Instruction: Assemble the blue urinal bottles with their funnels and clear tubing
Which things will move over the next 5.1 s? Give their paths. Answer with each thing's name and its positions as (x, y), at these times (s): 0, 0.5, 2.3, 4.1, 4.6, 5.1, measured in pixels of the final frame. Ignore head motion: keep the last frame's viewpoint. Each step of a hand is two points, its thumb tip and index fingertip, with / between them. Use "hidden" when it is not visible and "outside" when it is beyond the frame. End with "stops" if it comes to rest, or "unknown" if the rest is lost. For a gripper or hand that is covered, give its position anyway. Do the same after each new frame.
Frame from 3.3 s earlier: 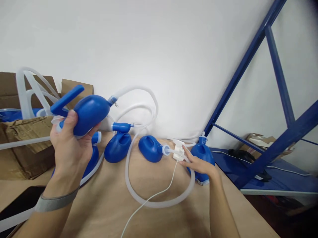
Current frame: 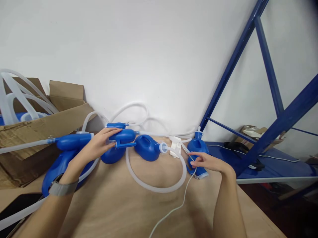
blue funnel with handle: (124, 137) (123, 128) (136, 139) (159, 125) stops
blue urinal bottle: (147, 147) (147, 147) (140, 162) (155, 136) (154, 140) (154, 140)
clear corrugated tube: (155, 189) (154, 185) (148, 231) (132, 143) (131, 151) (131, 151)
blue urinal bottle: (61, 171) (61, 171) (61, 171) (61, 171) (61, 171) (74, 169)
blue cylindrical funnel: (74, 141) (74, 141) (74, 141) (74, 141) (74, 141) (68, 146)
clear corrugated tube: (25, 145) (25, 145) (25, 145) (25, 145) (25, 145) outside
left hand: (115, 140)/(121, 129) (113, 135)/(123, 127) (128, 146)/(131, 136) (116, 154)/(111, 151) unknown
right hand: (189, 162)/(186, 155) (164, 152)/(164, 141) (156, 174)/(150, 160) (151, 134)/(150, 130) (145, 186)/(143, 181) (159, 182)/(150, 181)

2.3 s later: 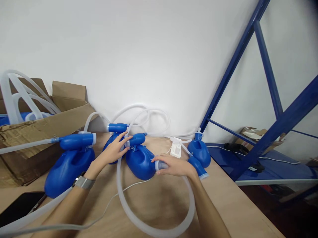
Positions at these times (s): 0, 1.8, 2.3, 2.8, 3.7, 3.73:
blue funnel with handle: (137, 139) (160, 126) stops
blue urinal bottle: (141, 162) (156, 137) (155, 140) stops
clear corrugated tube: (149, 230) (133, 143) (132, 152) stops
blue urinal bottle: (67, 171) (67, 171) (67, 171) (76, 169) (101, 188) (106, 189)
blue cylindrical funnel: (77, 141) (77, 141) (77, 141) (81, 140) (101, 154) (104, 156)
clear corrugated tube: (25, 145) (25, 145) (25, 145) outside outside outside
left hand: (129, 147)/(132, 136) (117, 154)/(113, 151) unknown
right hand: (157, 174)/(150, 160) (151, 135)/(151, 131) (145, 187)/(143, 182) (159, 183)/(151, 181) (156, 181)/(150, 175) (155, 182)/(148, 175)

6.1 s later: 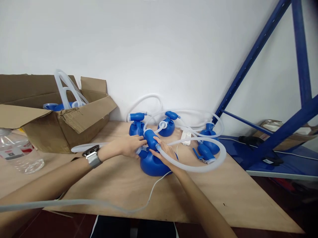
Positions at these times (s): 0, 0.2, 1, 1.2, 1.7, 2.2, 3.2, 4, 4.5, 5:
blue cylindrical funnel: (151, 139) (151, 139) (151, 139) (153, 137) (154, 138) (153, 139) (156, 139) (153, 124) (156, 126) (157, 128)
clear corrugated tube: (209, 167) (209, 169) (210, 172) (210, 169) (211, 171) (211, 171) (208, 174) (97, 143) (96, 141) (99, 139)
white plastic ring: hidden hidden hidden (138, 148) (140, 147) (141, 150) hidden hidden (127, 146) (127, 146)
clear tube connector cap: (141, 150) (140, 150) (139, 146) (116, 136) (124, 164) stops
left hand: (141, 158)/(143, 147) (149, 150)/(145, 150) (137, 135)/(135, 144) (115, 125)/(115, 131) (140, 150)/(139, 154) (148, 153)/(134, 155) (136, 139)/(136, 140) (142, 114)/(146, 120) (149, 117)/(149, 123) (146, 118)/(151, 123)
right hand: (151, 149)/(153, 136) (151, 149)/(153, 135) (152, 148)/(155, 136) (153, 148)/(156, 135) (154, 148)/(157, 135) (154, 149)/(157, 136) (160, 149)/(161, 139) (159, 122)/(154, 117) (162, 122)/(156, 117) (161, 118)/(158, 120)

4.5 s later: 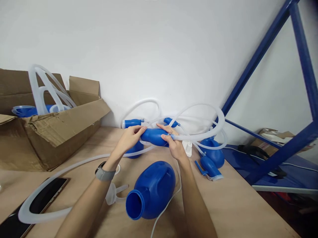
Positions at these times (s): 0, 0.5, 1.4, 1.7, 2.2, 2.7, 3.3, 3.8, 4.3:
blue cylindrical funnel: (155, 137) (157, 139) (173, 138) (165, 137) (173, 137) (161, 135) (148, 130) (141, 131) (132, 127)
clear corrugated tube: (70, 169) (73, 167) (78, 164) (76, 166) (75, 167) (76, 166) (76, 165) (76, 158) (77, 159)
white plastic ring: hidden hidden (160, 137) (152, 135) (148, 134) (130, 178) stops
left hand: (147, 127)/(147, 133) (144, 128)/(150, 133) (148, 147)/(145, 147) (151, 130)/(147, 140) (145, 125)/(138, 138) (141, 151)/(139, 151) (145, 129)/(141, 121) (135, 130)/(136, 130) (125, 116)/(123, 119)
right hand: (163, 135)/(156, 127) (163, 130)/(159, 132) (182, 127)/(175, 129) (174, 127)/(167, 129) (181, 126)/(172, 128) (172, 125)/(164, 127) (174, 121)/(165, 135) (158, 129)/(160, 145) (151, 128)/(149, 144)

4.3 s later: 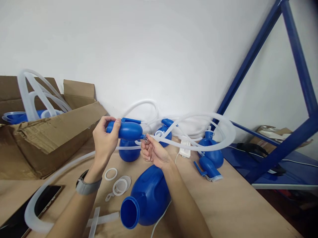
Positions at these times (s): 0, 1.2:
right hand: (145, 131)/(144, 147) (161, 125)/(157, 131)

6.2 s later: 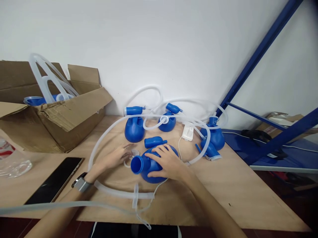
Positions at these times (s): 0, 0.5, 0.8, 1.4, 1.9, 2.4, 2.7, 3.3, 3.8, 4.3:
blue urinal bottle: (160, 165) (168, 165) (169, 167) (169, 168) (168, 166) stops
blue cylindrical funnel: (155, 141) (155, 141) (155, 141) (155, 141) (155, 141) (153, 142) (155, 133) (176, 123) (172, 121) (159, 124)
white plastic ring: hidden (121, 151) (121, 151) (121, 151) (122, 150) (124, 149) (119, 138) (163, 119) (160, 119) hidden
white plastic ring: (129, 161) (144, 152) (146, 156) (148, 158) (144, 153) stops
left hand: (132, 152)/(132, 156) (146, 155)/(143, 159) (151, 161)/(151, 148) (160, 165)/(163, 151) (131, 144)/(134, 141) (123, 152)/(127, 148) (124, 141)/(125, 133) (164, 123)/(162, 111) (160, 120)/(162, 113) (150, 116)/(156, 115)
right hand: (148, 176)/(145, 156) (160, 171)/(157, 149) (165, 163)/(167, 152) (164, 165)/(167, 155) (167, 159)/(166, 151) (156, 147)/(152, 138) (160, 137)/(156, 128) (181, 125)/(175, 115) (177, 123)/(173, 115) (162, 126)/(158, 118)

